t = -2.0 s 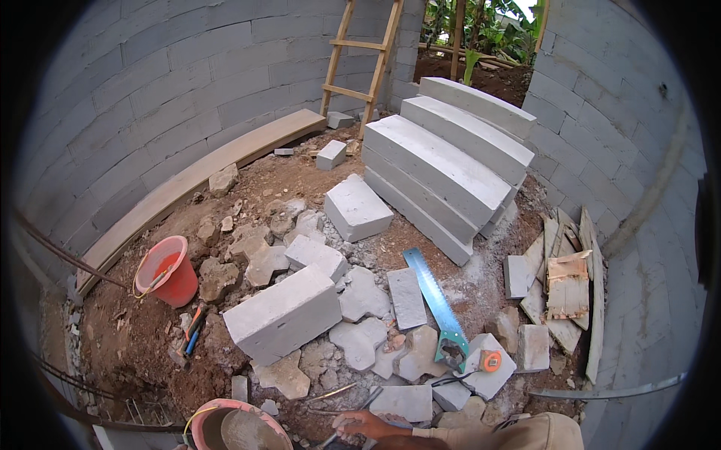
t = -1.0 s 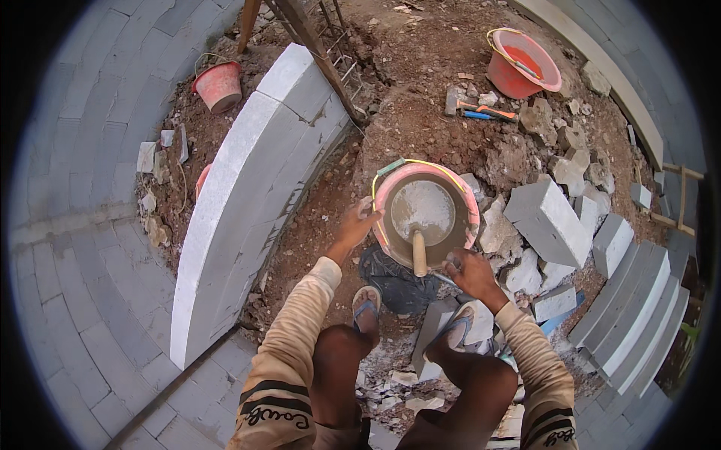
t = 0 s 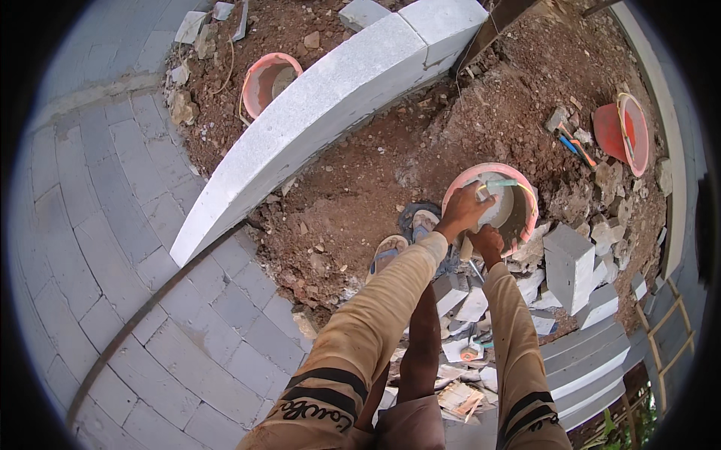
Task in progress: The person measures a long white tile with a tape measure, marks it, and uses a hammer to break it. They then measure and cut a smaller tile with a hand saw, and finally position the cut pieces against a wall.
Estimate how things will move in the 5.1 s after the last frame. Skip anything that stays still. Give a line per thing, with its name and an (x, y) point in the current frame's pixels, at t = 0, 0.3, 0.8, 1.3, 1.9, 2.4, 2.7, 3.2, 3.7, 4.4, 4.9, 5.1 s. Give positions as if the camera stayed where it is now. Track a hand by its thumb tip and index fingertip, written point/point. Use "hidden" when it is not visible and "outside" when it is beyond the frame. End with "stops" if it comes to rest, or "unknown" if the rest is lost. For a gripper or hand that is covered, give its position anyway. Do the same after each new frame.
left hand: (496, 201)/(478, 191) (488, 229)/(475, 204) (388, 218)/(386, 211) (348, 277)/(350, 271) (248, 302)/(253, 295) (202, 275)/(204, 270) (201, 266)/(202, 264) (199, 267)/(200, 266) (202, 268)/(203, 266) (199, 271)/(200, 270) (190, 279)/(191, 278) (180, 287)/(182, 283)
right hand: (464, 232)/(483, 231) (474, 235)/(489, 235) (469, 261)/(471, 253) (470, 260)/(472, 253) (240, 254)/(243, 247) (187, 257)/(186, 254) (190, 258)/(188, 256) (188, 261)/(189, 258) (203, 268)/(199, 267) (196, 256)/(192, 255) (186, 265)/(185, 261) (173, 277)/(174, 273)

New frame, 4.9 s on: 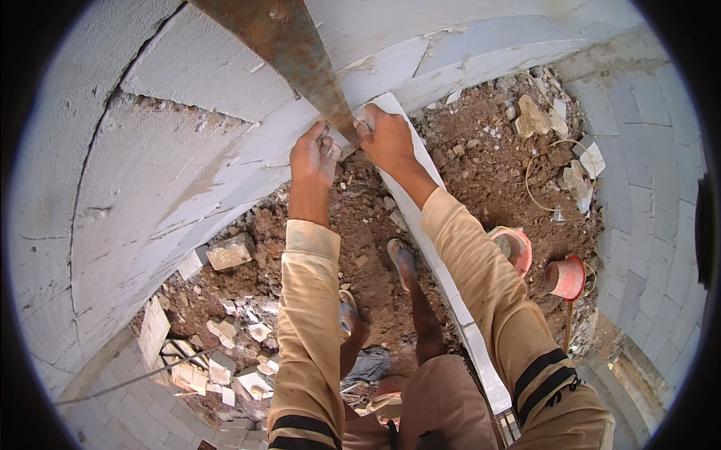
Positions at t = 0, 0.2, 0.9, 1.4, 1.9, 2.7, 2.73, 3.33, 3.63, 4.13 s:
thin white guide string: hidden hidden hidden (361, 224) (309, 235) (217, 76) (217, 76) (373, 265) (375, 237) (420, 294)
left hand: (320, 121)/(321, 122) (314, 112)/(318, 109) (297, 102)/(298, 102) (275, 103)/(278, 105) (273, 95)/(266, 99) (267, 107)/(276, 105) (266, 107)/(279, 106) (291, 117)/(294, 113) (313, 102)/(289, 109) (319, 101)/(284, 103)
right hand: (359, 130)/(364, 121) (352, 113)/(357, 112) (344, 90)/(345, 92) (353, 105)/(345, 116) (325, 99)/(315, 108) (327, 111)/(330, 105) (329, 115)/(336, 105) (359, 130)/(360, 123) (347, 80)/(350, 65) (329, 79)/(336, 56)

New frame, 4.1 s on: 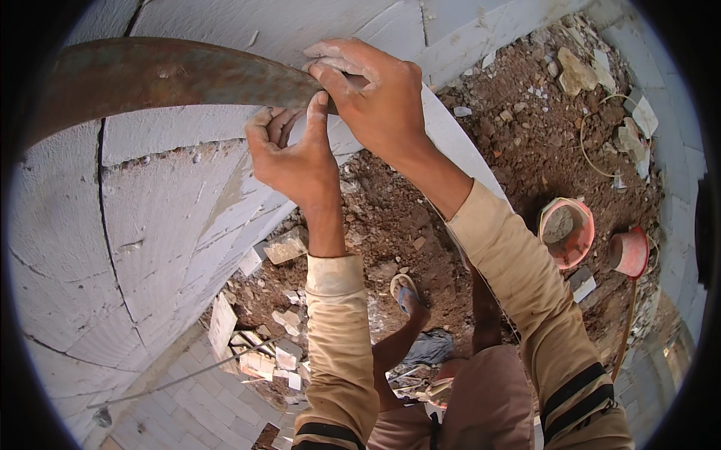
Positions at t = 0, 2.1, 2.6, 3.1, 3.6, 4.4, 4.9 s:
thin white guide string: (479, 276) hidden (464, 287) (469, 242) stops

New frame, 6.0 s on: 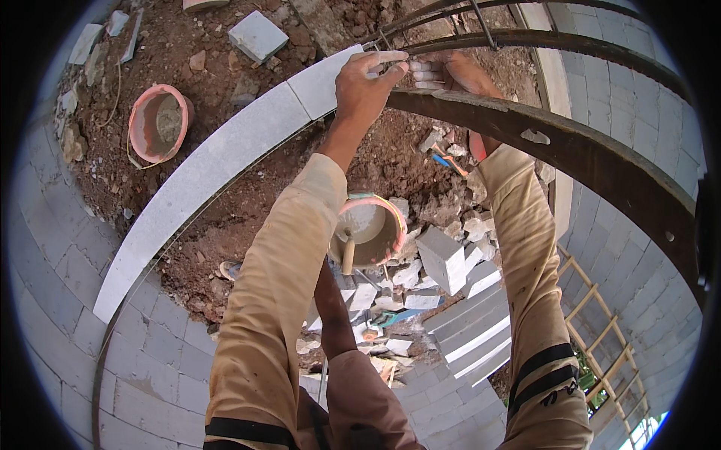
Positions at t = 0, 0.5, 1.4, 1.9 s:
thin white guide string: (228, 188) (240, 176) (271, 184) (266, 186)
left hand: (408, 70)/(396, 59) (365, 78)/(362, 78) (399, 157)/(383, 124) (436, 127)/(431, 85)
right hand: (425, 49)/(414, 53) (443, 43)/(426, 40) (475, 80)/(472, 85) (487, 82)/(483, 81)

